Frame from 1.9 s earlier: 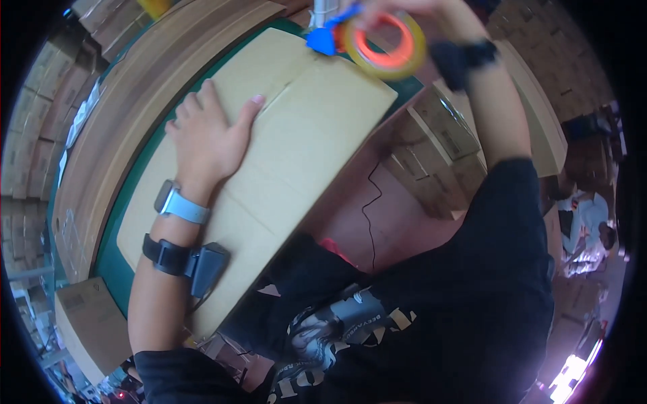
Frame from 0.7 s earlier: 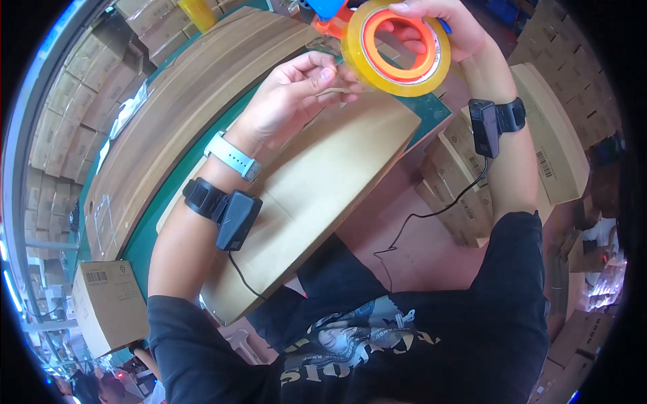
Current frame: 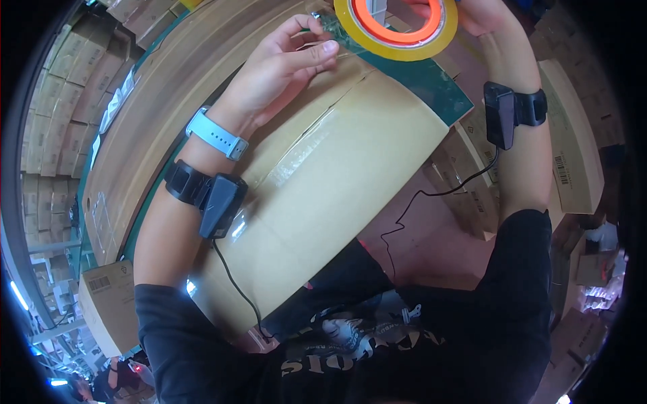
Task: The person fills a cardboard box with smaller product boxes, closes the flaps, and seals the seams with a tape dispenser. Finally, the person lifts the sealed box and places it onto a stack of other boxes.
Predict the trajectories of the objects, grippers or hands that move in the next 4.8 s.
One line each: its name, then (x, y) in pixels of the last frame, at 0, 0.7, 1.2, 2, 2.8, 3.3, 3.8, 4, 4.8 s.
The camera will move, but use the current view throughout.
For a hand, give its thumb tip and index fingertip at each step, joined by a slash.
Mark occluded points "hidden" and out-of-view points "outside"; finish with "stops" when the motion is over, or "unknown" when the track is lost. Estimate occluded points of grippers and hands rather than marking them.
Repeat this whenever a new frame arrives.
taped brown cardboard box: (313, 187) (313, 187) (297, 171) (281, 169) (286, 165) (285, 173) (301, 187) (435, 205) (543, 168)
orange and blue tape dispenser with tape roll: (389, 15) (400, 30) (394, 45) (475, 173) (415, 75) (416, 70) stops
left hand: (327, 37)/(328, 37) (288, 28)/(291, 21) (296, 43)/(304, 52) (431, 148)/(436, 120) (338, 57)/(326, 36) (220, 260)/(196, 207) (190, 313)/(190, 286) (230, 304)/(232, 257) (334, 273)/(337, 251)
right hand: outside (402, 19)/(376, 0) (385, 31)/(371, 25) (471, 166)/(466, 138) (407, 87)/(401, 67) (398, 112)/(367, 72) (433, 195)/(425, 129) (526, 283)/(539, 233) (531, 180)/(559, 166)

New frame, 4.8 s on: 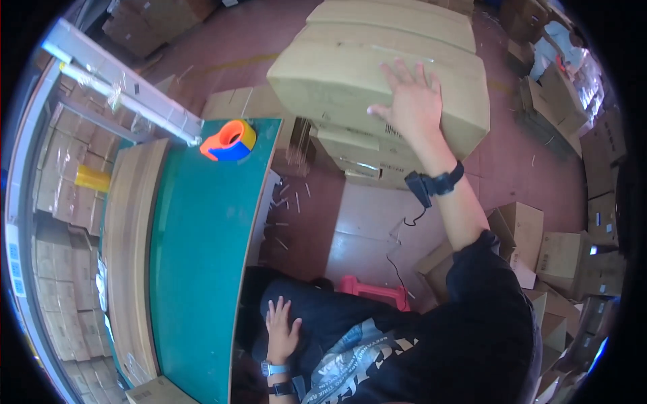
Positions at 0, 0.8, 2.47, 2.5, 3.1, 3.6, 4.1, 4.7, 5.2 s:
taped brown cardboard box: (376, 86) (362, 95) hidden hidden hidden hidden hidden hidden hidden
left hand: (302, 320)/(292, 302) (269, 346)/(263, 338) (184, 359)/(176, 362) (184, 358)/(176, 360) (184, 358)/(177, 362) (185, 359)/(177, 363) (185, 355)/(176, 358) stops
right hand: (377, 107)/(385, 65) (332, 128)/(327, 110) (189, 203)/(179, 187) (187, 201)/(178, 185) (186, 206)/(175, 192) (194, 196)/(188, 183) outside outside outside

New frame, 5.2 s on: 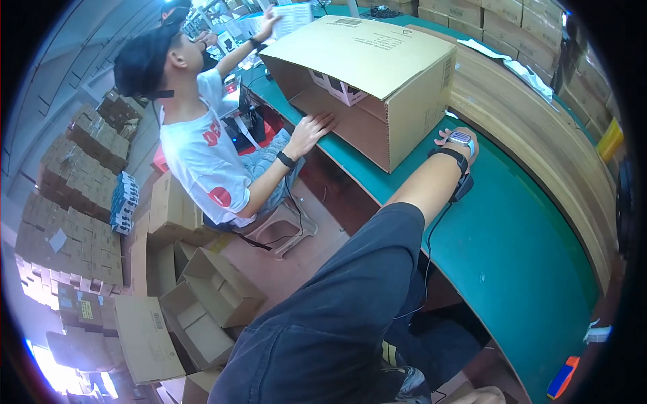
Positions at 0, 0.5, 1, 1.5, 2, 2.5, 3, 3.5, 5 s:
left hand: (461, 175)/(452, 149) (459, 174)/(449, 144) (460, 176)/(448, 151) (459, 174)/(450, 148) (460, 174)/(452, 150) (455, 172)/(444, 147) (468, 177)/(455, 150) (455, 167)/(448, 148) (392, 111)/(404, 113)
right hand: outside outside outside outside outside outside (568, 285)/(579, 273) (556, 281)/(567, 272) (557, 290)/(566, 286)

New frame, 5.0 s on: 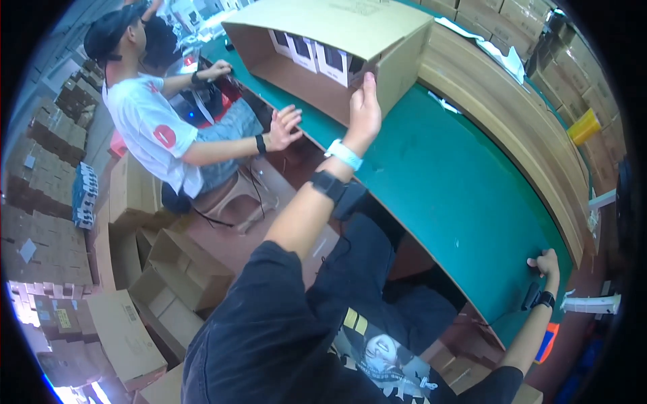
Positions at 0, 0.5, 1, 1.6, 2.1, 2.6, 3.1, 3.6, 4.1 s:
left hand: (369, 80)/(381, 84) (463, 152)/(459, 138) (454, 160)/(447, 137) (451, 156)/(445, 134) (459, 162)/(452, 137) (422, 129)/(424, 120) (454, 147)/(450, 129) (453, 156)/(447, 135) (451, 154)/(445, 133)
right hand: (532, 265)/(541, 261) (535, 256)/(546, 246) (536, 256)/(547, 249) (535, 254)/(547, 245) (536, 259)/(546, 248) (536, 233)/(548, 223) (540, 255)/(552, 246) (537, 251)/(551, 241) (535, 249)/(548, 238)

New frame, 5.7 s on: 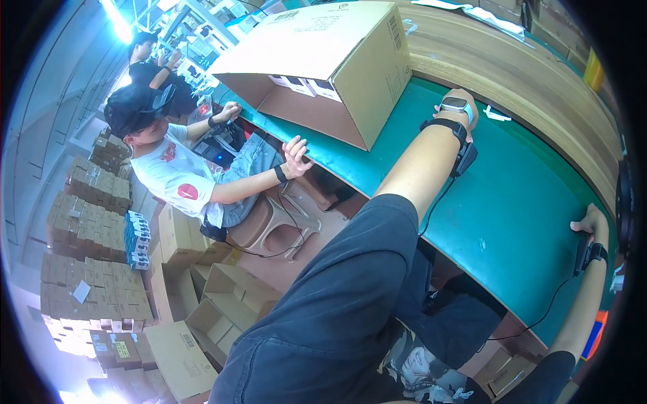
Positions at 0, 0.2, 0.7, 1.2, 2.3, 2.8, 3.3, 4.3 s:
right hand: (576, 228)/(590, 209) (575, 225)/(589, 208) (575, 228)/(588, 211) (575, 226)/(590, 205) (575, 227)/(590, 208) (575, 226)/(591, 203) (576, 226)/(593, 202) (594, 222)/(587, 188)

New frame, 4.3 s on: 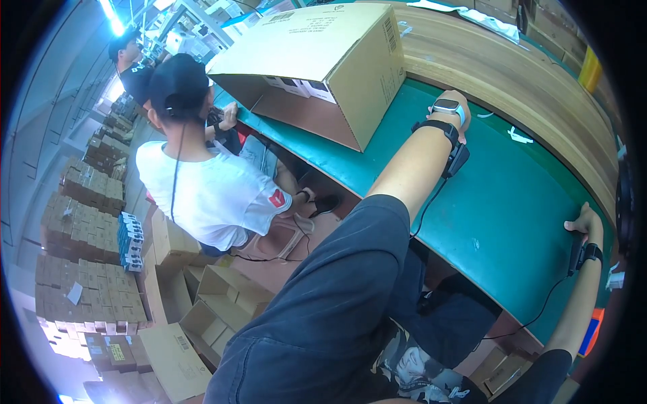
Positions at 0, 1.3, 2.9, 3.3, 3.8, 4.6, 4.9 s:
left hand: (461, 144)/(452, 120) (458, 143)/(447, 118) (254, 133)/(255, 140) (468, 147)/(462, 151) (461, 121)/(449, 122) (459, 116)/(450, 122) (450, 109)/(449, 119)
right hand: (587, 221)/(580, 188) (580, 220)/(584, 190) (573, 223)/(589, 195) (570, 220)/(586, 196) (566, 217)/(584, 193) stops

